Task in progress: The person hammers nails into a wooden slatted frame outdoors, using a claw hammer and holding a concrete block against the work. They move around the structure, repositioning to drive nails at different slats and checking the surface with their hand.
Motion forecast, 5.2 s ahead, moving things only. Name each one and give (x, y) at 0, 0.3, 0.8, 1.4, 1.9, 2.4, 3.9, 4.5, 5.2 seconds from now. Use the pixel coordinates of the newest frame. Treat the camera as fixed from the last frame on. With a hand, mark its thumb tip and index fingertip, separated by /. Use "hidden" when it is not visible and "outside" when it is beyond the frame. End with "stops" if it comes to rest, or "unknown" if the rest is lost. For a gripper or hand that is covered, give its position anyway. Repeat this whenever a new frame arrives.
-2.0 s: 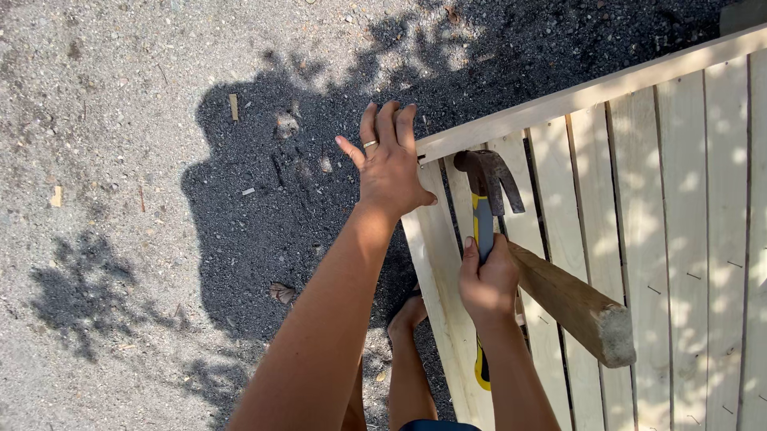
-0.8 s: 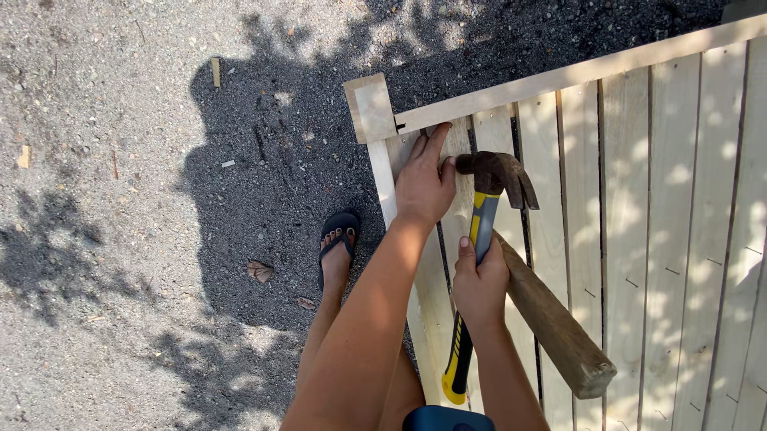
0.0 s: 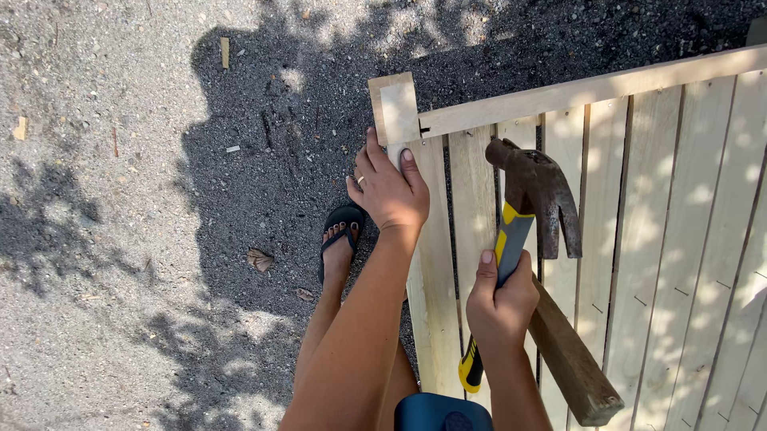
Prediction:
claw hammer with yellow, grey and black handle: (511, 245) (488, 226) (506, 265) (492, 207) (472, 207) (520, 371) (458, 389) outside outside
tapered wooden wedge block: (572, 357) (572, 357) (572, 357) (572, 357) (572, 357) (572, 357) outside outside outside
left hand: (407, 155)/(367, 132) (406, 152)/(366, 129) (409, 155)/(370, 131) (408, 156)/(370, 134) (396, 152)/(359, 132) (377, 141)/(329, 122) outside/(561, 409) outside outside
right hand: (485, 243)/(490, 253) (471, 237)/(478, 240) (482, 259)/(486, 264) (479, 222)/(483, 232) (460, 211)/(464, 221) (499, 368)/(493, 378) (441, 395)/(443, 390) outside outside

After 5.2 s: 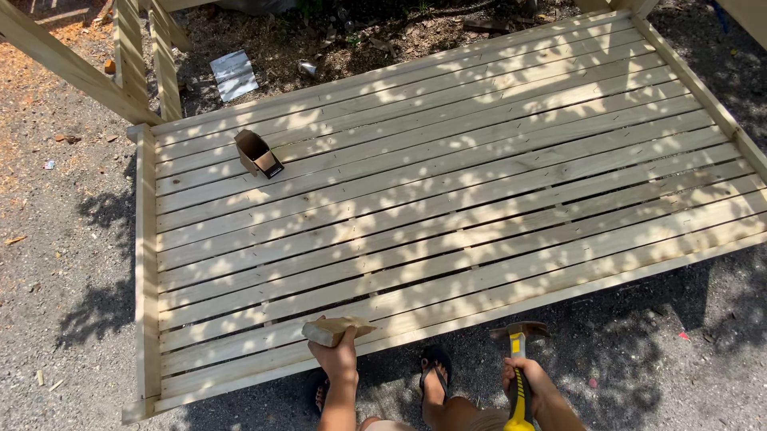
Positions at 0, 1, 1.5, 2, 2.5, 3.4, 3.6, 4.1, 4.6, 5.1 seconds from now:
claw hammer with yellow, grey and black handle: (518, 365) (451, 352) (449, 350) (432, 347) (398, 383) (404, 395) (403, 395) (407, 398) (407, 381) (402, 385)
tapered wooden wedge block: (333, 329) (338, 344) (337, 332) (373, 333) (370, 337) (354, 348) (351, 345) (361, 342) stops
left hand: (352, 320)/(322, 311) (353, 332)/(314, 344) (353, 317)/(320, 329) (374, 344)/(370, 324) (364, 349)/(370, 329) (356, 371)/(354, 339) (354, 362)/(352, 335) (360, 351)/(362, 329) stops
right hand: (500, 350)/(505, 357) (435, 346)/(439, 355) (438, 356)/(441, 355) (440, 372)/(443, 355) (407, 402)/(411, 390) (407, 407)/(411, 394) (406, 408)/(413, 398) (406, 394)/(411, 387) (415, 395)/(418, 387) (413, 400)/(410, 386)

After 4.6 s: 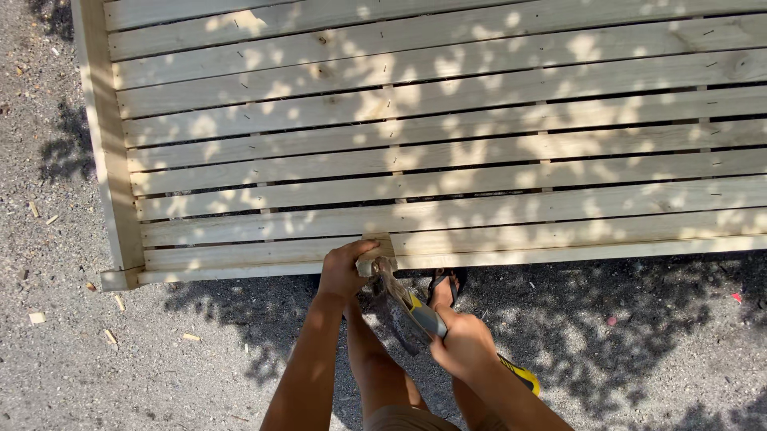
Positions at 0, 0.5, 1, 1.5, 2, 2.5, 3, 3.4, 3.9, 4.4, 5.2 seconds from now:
claw hammer with yellow, grey and black handle: (424, 317) (416, 317) (414, 315) (410, 329) (440, 312) (436, 286) (435, 271) (450, 268) (427, 249) (455, 286) (442, 259)
tapered wooden wedge block: (376, 254) (370, 254) (371, 253) (377, 250) (382, 246) (381, 246) (379, 247) (379, 248) (377, 246) (362, 257) (293, 242)
left hand: (372, 270)/(379, 239) (369, 264)/(373, 237) (375, 259)/(374, 236) (375, 257)/(377, 233) (370, 257)/(376, 232) (376, 261)/(378, 233) (373, 257)/(377, 232) (371, 258)/(377, 233) (369, 256)/(374, 231) (360, 274)/(366, 242) (303, 248)/(298, 225)
right hand: (431, 335)/(437, 327) (426, 336)/(425, 319) (419, 332)/(427, 321) (407, 349)/(415, 333) (423, 323)/(426, 310) (422, 282)/(425, 273) (418, 262)/(430, 256) (434, 259)/(440, 254) (419, 254)/(430, 256) (445, 282)/(458, 280) (433, 256)/(442, 262)

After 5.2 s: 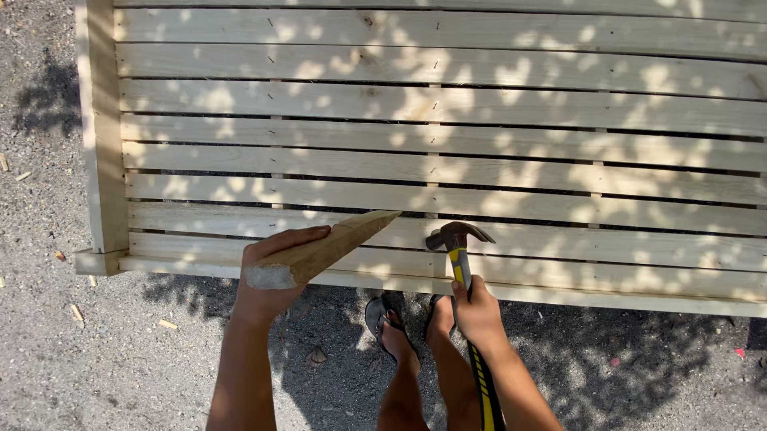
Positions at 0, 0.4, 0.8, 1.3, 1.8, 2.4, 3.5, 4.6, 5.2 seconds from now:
claw hammer with yellow, grey and black handle: (464, 285) (426, 281) (383, 299) (308, 331) (250, 341) (334, 289) (315, 254) (381, 259) (336, 255)
tapered wooden wedge block: (314, 254) (206, 271) (227, 261) (252, 246) (248, 246) (260, 238) (241, 238) (291, 237) (166, 247)
left hand: (324, 262)/(323, 234) (221, 278)/(212, 253) (225, 271)/(231, 246) (249, 253)/(253, 233) (239, 253)/(250, 233) (256, 249)/(258, 229) (245, 251)/(243, 227) (303, 245)/(276, 225) (193, 241)/(156, 227)
right hand: (455, 281)/(463, 288) (416, 287)/(427, 281) (370, 305)/(379, 306) (292, 347)/(304, 339) (256, 354)/(264, 326) (322, 293)/(336, 293) (297, 251)/(313, 247) (370, 263)/(391, 265) (329, 274)/(346, 263)

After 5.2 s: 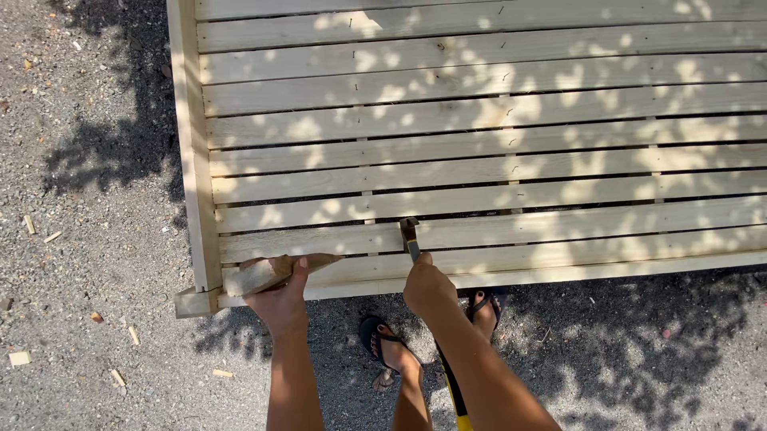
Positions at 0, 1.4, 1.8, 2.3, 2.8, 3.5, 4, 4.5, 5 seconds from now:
claw hammer with yellow, grey and black handle: (418, 263) (578, 295) (575, 291) (656, 214) (606, 229) (620, 232) (607, 247) (567, 240) (568, 272)
tapered wooden wedge block: (276, 272) (448, 201) (480, 166) (506, 176) (508, 179) (511, 185) (509, 186) (499, 189) (496, 198)
left hand: (303, 262)/(261, 254) (467, 198)/(439, 193) (509, 172)/(482, 162) (528, 180)/(505, 174) (530, 179)/(504, 173) (530, 187)/(504, 178) (528, 189)/(502, 179) (517, 190)/(495, 180) (477, 207)/(483, 185)
right hand: (416, 283)/(429, 269) (563, 303)/(566, 306) (562, 299)/(564, 300) (637, 228)/(647, 225) (589, 234)/(598, 220) (602, 239)/(610, 229) (585, 248)/(589, 241) (560, 248)/(565, 241) (554, 273)/(557, 276)

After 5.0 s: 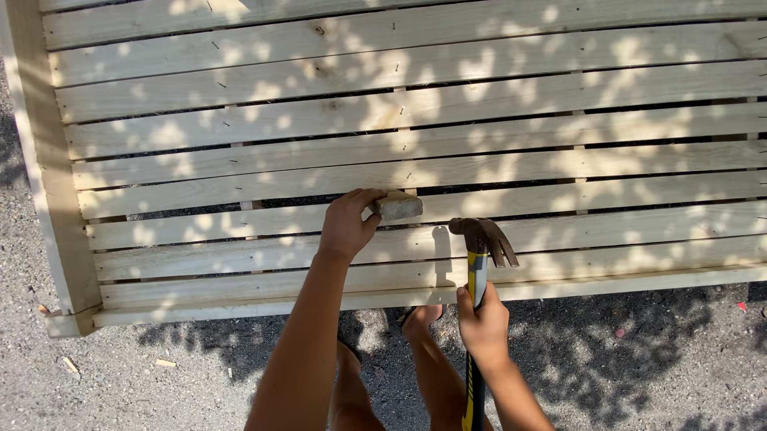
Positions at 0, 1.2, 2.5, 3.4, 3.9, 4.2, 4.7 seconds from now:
claw hammer with yellow, grey and black handle: (477, 287) (477, 258) (469, 255) (439, 252) (432, 255) stops
tapered wooden wedge block: (398, 207) (407, 188) (389, 191) (366, 209) (365, 214) (355, 225) (333, 153)
left hand: (378, 217)/(383, 193) (395, 204)/(393, 182) (382, 204)/(380, 184) (377, 224)/(351, 187) (394, 208)/(365, 199) (383, 221)/(355, 212) (367, 152)/(340, 138)
right hand: (461, 288)/(467, 291) (455, 266)/(462, 273) (450, 258)/(457, 262) (428, 255)/(440, 257) (427, 264)/(441, 265) (430, 268)/(445, 260) (429, 270)/(444, 262)

